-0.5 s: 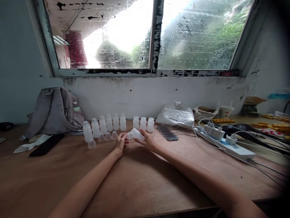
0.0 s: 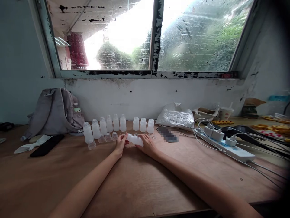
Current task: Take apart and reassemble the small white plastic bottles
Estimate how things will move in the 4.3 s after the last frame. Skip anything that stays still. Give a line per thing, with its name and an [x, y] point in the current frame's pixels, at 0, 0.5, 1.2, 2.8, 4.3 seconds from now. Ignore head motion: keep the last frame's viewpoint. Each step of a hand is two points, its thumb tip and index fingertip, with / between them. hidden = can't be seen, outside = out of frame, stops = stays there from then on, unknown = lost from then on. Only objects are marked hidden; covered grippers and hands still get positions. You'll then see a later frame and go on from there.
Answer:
small white plastic bottle: [138, 141] [137, 141] [138, 141] [143, 146] [144, 143]
white screw ring: [130, 137] [130, 139] [131, 138] [133, 140] [134, 143]
clear dome cap: [92, 145] [92, 145] [92, 145] hidden [129, 142]
clear silicone nipple: [126, 137] [127, 138] [128, 137] [128, 137] [130, 144]
left hand: [127, 134]/[127, 137] [129, 134]/[128, 139] [129, 136]/[127, 132] [109, 142]/[113, 138] [131, 146]/[132, 142]
right hand: [137, 145]/[137, 137] [138, 145]/[137, 137] [137, 145]/[137, 136] [141, 143]/[138, 140] [144, 139]/[143, 142]

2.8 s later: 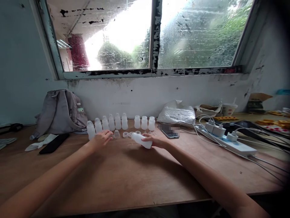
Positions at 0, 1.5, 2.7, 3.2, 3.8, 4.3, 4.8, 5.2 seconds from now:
small white plastic bottle: [144, 142] [146, 142] [128, 140] [132, 135] [130, 123] stops
white screw ring: [135, 136] [136, 139] [127, 131] [132, 125] [130, 116] stops
clear dome cap: hidden [130, 138] [127, 129] [132, 123] [130, 114] stops
clear silicone nipple: [130, 134] [131, 141] [128, 131] [132, 124] hidden hidden hidden hidden
clear silicone nipple: hidden [145, 134] [145, 134] [145, 134] [145, 134] [145, 134] [145, 134] [138, 136]
left hand: [112, 139]/[115, 136] [133, 143]/[133, 138] [126, 134]/[126, 129] [126, 135]/[125, 132] [114, 133]/[114, 133] [117, 134]/[117, 135] [127, 139]/[127, 134] [125, 136]/[125, 134]
right hand: [142, 139]/[140, 137] [145, 136]/[145, 139] [129, 143]/[127, 131] [133, 125]/[134, 123] [131, 116]/[132, 114] [134, 116]/[135, 113] [145, 134]/[145, 131] [138, 136]/[137, 135]

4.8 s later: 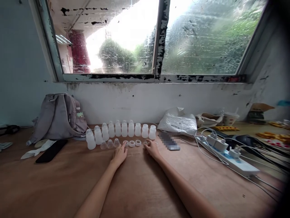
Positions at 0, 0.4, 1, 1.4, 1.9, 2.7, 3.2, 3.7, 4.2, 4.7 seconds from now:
white screw ring: [126, 144] [124, 143] [129, 153] [130, 153] [132, 152] [134, 151] [136, 150] [137, 148] [134, 151] [123, 143]
clear silicone nipple: [145, 144] [138, 146] [134, 152] [131, 153] [131, 154] [133, 152] [134, 150] [136, 149] [131, 151] [120, 144]
left hand: [126, 149]/[127, 143] [125, 147]/[125, 145] [132, 156]/[130, 151] [132, 154]/[130, 146] [130, 148]/[131, 151] [133, 155]/[134, 148] [133, 152]/[135, 147] [123, 147]/[125, 142] [132, 148]/[132, 149] [120, 142]/[121, 144]
right hand: [145, 144]/[145, 140] [138, 147]/[138, 146] [136, 154]/[133, 145] [137, 156]/[131, 147] [134, 154]/[131, 150] [135, 151]/[135, 147] [138, 150]/[137, 146] [139, 150]/[135, 144] [133, 151]/[133, 145] [138, 132]/[138, 125]

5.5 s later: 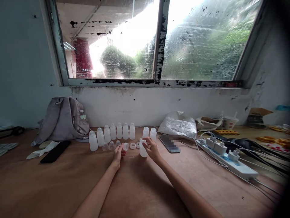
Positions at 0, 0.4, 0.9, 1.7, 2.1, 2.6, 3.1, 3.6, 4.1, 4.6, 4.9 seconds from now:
small white plastic bottle: [143, 148] [142, 148] [136, 152] [137, 152] [137, 152] [138, 151] [138, 152] [137, 152] [140, 157] [141, 150] [141, 150]
white screw ring: [126, 147] [126, 147] [128, 148] [128, 148] [128, 148] [129, 148] [129, 150] [130, 149] [132, 151] [137, 141] [137, 142]
clear silicone nipple: [123, 147] [123, 147] [125, 147] hidden hidden hidden [126, 149] [127, 148] [129, 148] [135, 136] [136, 137]
left hand: [123, 145]/[124, 147] [123, 144]/[124, 147] [126, 145]/[126, 147] [126, 145]/[126, 150] [126, 145]/[126, 151] [126, 147]/[126, 144] [127, 147]/[125, 144] [129, 147]/[128, 144] [130, 148]/[133, 151] [125, 148]/[123, 141] [122, 149]/[124, 143]
right hand: [144, 143]/[142, 139] [138, 153]/[140, 143] [134, 155]/[135, 145] [135, 155]/[135, 148] [135, 155]/[135, 148] [136, 155]/[136, 147] [136, 156]/[136, 147] [136, 156]/[136, 147] [136, 153]/[135, 155] [141, 145]/[136, 148] [141, 146]/[137, 147]

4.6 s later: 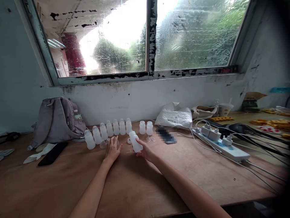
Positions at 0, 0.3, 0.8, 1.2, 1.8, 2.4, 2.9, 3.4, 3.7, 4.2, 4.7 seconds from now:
small white plastic bottle: [136, 144] [137, 144] [137, 144] [136, 146] [135, 147] [128, 156] [129, 155] [132, 142] [127, 141] [129, 145] [133, 134]
white screw ring: [132, 136] [133, 137] [130, 139] [126, 143] [126, 144] [120, 151] [121, 151] [127, 134] [123, 135] [128, 137] [133, 126]
clear dome cap: [115, 140] [117, 141] [117, 139] [120, 141] [122, 143] [117, 148] [118, 149] [125, 131] [121, 133] [128, 134] [133, 123]
clear silicone nipple: [130, 131] [131, 132] [125, 137] [122, 142] [122, 143] hidden hidden [125, 131] [121, 133] [128, 134] hidden
left hand: [121, 144]/[119, 137] [119, 145]/[120, 139] [114, 138]/[116, 139] [118, 139]/[119, 141] [118, 139]/[120, 140] [112, 146]/[117, 147] [113, 147]/[118, 147] [129, 145]/[128, 142] [130, 147]/[128, 142] [130, 150]/[127, 140] [127, 150]/[124, 139]
right hand: [137, 139]/[133, 143] [137, 140]/[133, 141] [136, 141]/[136, 141] [134, 144]/[134, 143] [134, 145]/[133, 145] [130, 150]/[130, 156] [132, 150]/[132, 156] [137, 140]/[134, 141] [133, 143]/[132, 142] [132, 144]/[133, 136] [132, 129]/[133, 122]

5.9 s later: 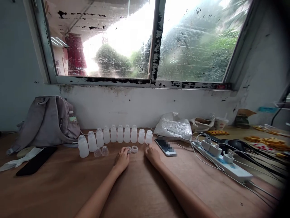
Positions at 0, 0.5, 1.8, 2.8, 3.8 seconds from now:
white screw ring: [128, 150] [122, 150] [127, 158] [132, 157] [130, 157]
clear silicone nipple: [147, 149] [127, 159] [127, 160] [130, 158] [127, 159]
left hand: [128, 155]/[130, 150] [124, 149]/[120, 147] [127, 155]/[126, 157] [128, 163]/[130, 158] [129, 155]/[128, 155]
right hand: [148, 148]/[148, 145] [129, 161]/[126, 154] [132, 160]/[128, 155] [134, 158]/[134, 154] [132, 157]/[132, 153]

